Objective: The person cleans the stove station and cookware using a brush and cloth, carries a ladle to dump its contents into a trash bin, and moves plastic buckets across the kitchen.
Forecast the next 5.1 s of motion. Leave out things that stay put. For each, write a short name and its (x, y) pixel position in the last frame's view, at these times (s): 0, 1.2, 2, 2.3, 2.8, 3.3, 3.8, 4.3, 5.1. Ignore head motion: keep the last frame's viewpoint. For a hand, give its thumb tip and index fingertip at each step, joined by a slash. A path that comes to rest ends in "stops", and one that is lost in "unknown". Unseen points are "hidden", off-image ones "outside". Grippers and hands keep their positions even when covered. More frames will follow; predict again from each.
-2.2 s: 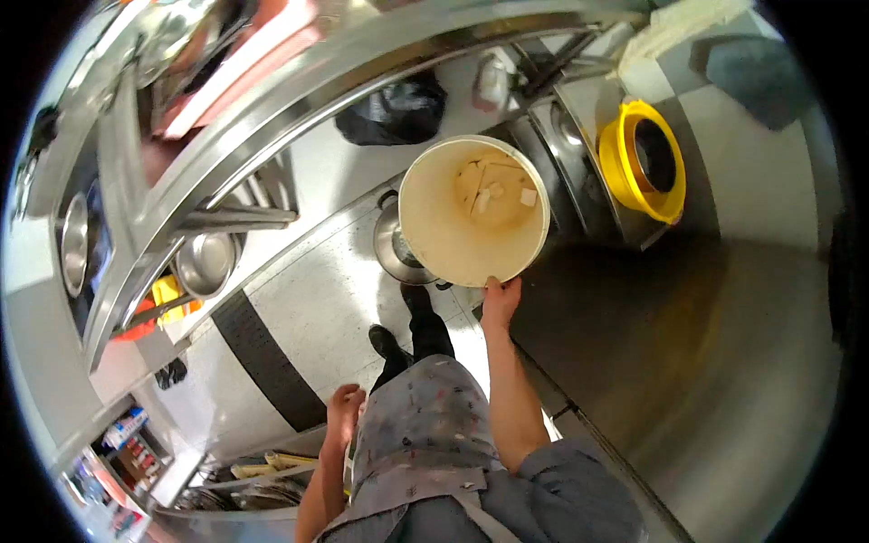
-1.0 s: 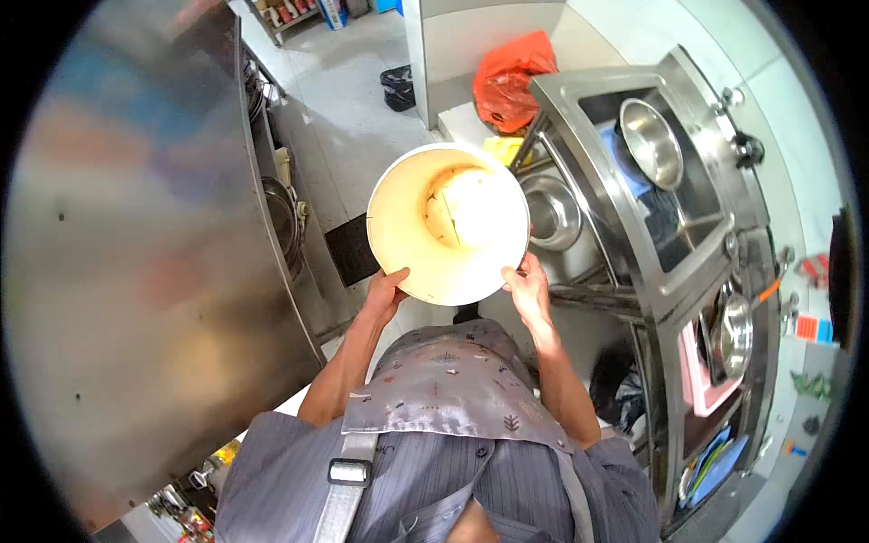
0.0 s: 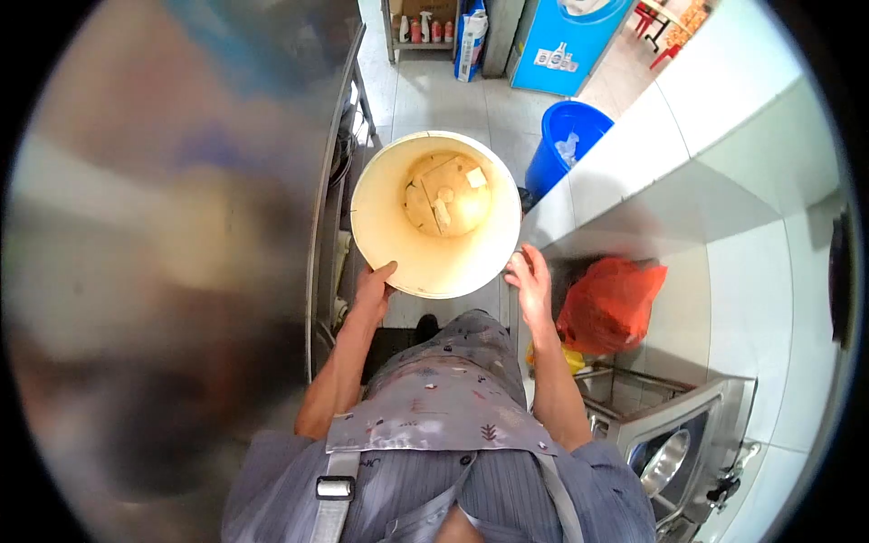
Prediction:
white plastic bucket with red handle: (436, 214) (536, 47) (612, 83) (618, 84) (609, 88) (592, 95) (610, 94) (600, 67) (592, 42)
small white scrap: (477, 178) hidden hidden hidden hidden hidden hidden (609, 74) (606, 42)
left hand: (394, 263)/(392, 254) (480, 30)/(488, 41) (576, 82)/(581, 100) (576, 85)/(580, 103) (565, 84)/(566, 99) (554, 89)/(552, 104) (593, 52)/(599, 55) (568, 51)/(571, 51) (579, 22)/(582, 22)
right hand: (517, 255)/(521, 247) (585, 101)/(584, 102) (638, 74)/(641, 78) (638, 67)/(642, 69) (626, 71)/(629, 73) (615, 82)/(617, 84) (608, 125)/(601, 134) (594, 73)/(597, 86) (597, 64)/(609, 74)

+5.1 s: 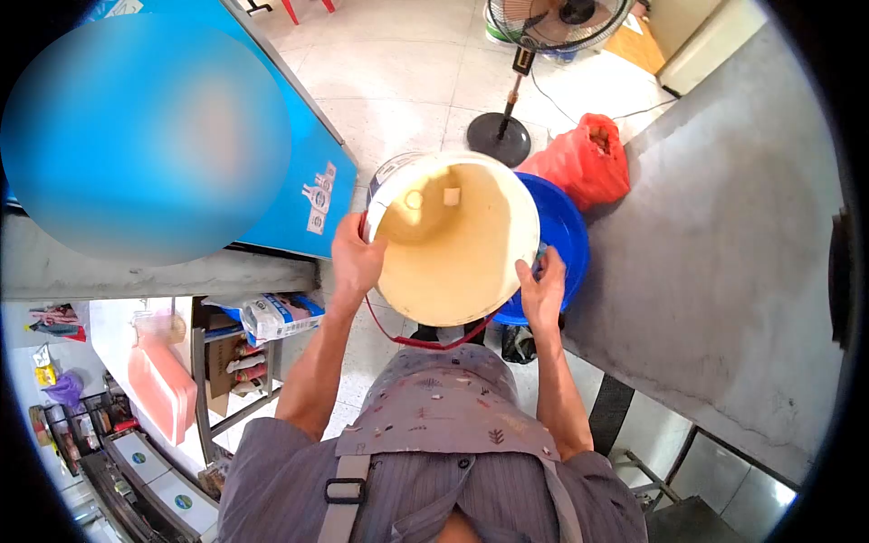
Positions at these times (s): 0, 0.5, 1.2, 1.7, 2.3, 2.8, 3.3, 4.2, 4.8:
white plastic bucket with red handle: (452, 238) (452, 252) (411, 267) (396, 253) (387, 154) (395, 70) (420, 43) (508, 55) (526, 51)
small white scrap: (451, 197) (471, 236) (497, 288) hidden hidden hidden hidden hidden hidden
left hand: (382, 237)/(373, 223) (398, 280)/(391, 253) (360, 265)/(353, 248) (339, 249)/(326, 243) (320, 122)/(313, 123) (337, 41)/(323, 40) (350, 11)/(340, 13) (395, 6)/(391, 11) outside
right hand: (521, 266)/(539, 247) (430, 210)/(435, 191) (499, 300)/(502, 282) (522, 299)/(524, 293) (413, 177)/(412, 179) (414, 72)/(410, 79) (422, 20)/(423, 27) (501, 32)/(502, 39) (517, 36)/(512, 40)

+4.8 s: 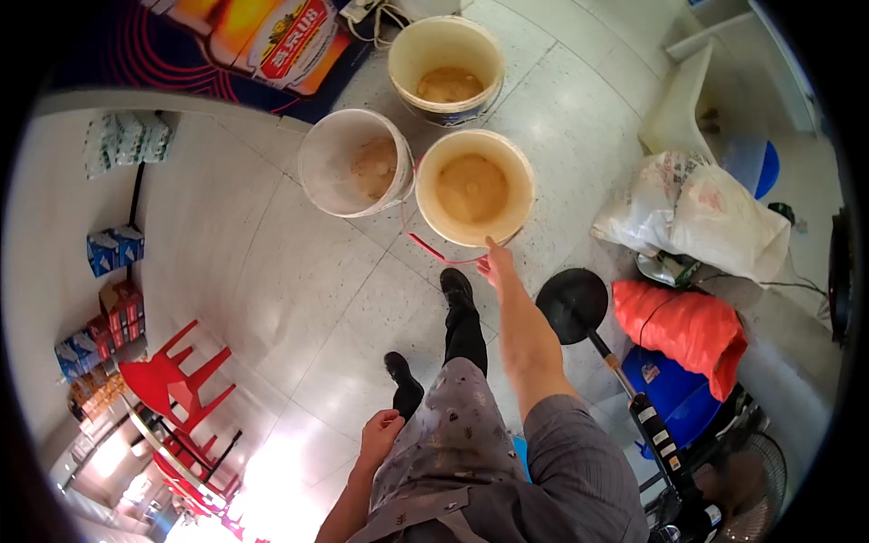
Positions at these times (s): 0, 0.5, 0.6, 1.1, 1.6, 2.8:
white plastic bucket with red handle: (474, 189) (465, 171) (465, 171) (465, 171) (465, 171) hidden
left hand: (399, 419)/(397, 413) (371, 393)/(370, 387) (367, 375)/(366, 369) (383, 391)/(379, 386) (537, 455)/(533, 447) (668, 495)/(668, 492)
right hand: (487, 237)/(485, 246) (498, 370)/(500, 366) (513, 403)/(513, 398) (469, 497)/(463, 496) (534, 513)/(531, 508) (612, 523)/(609, 521)

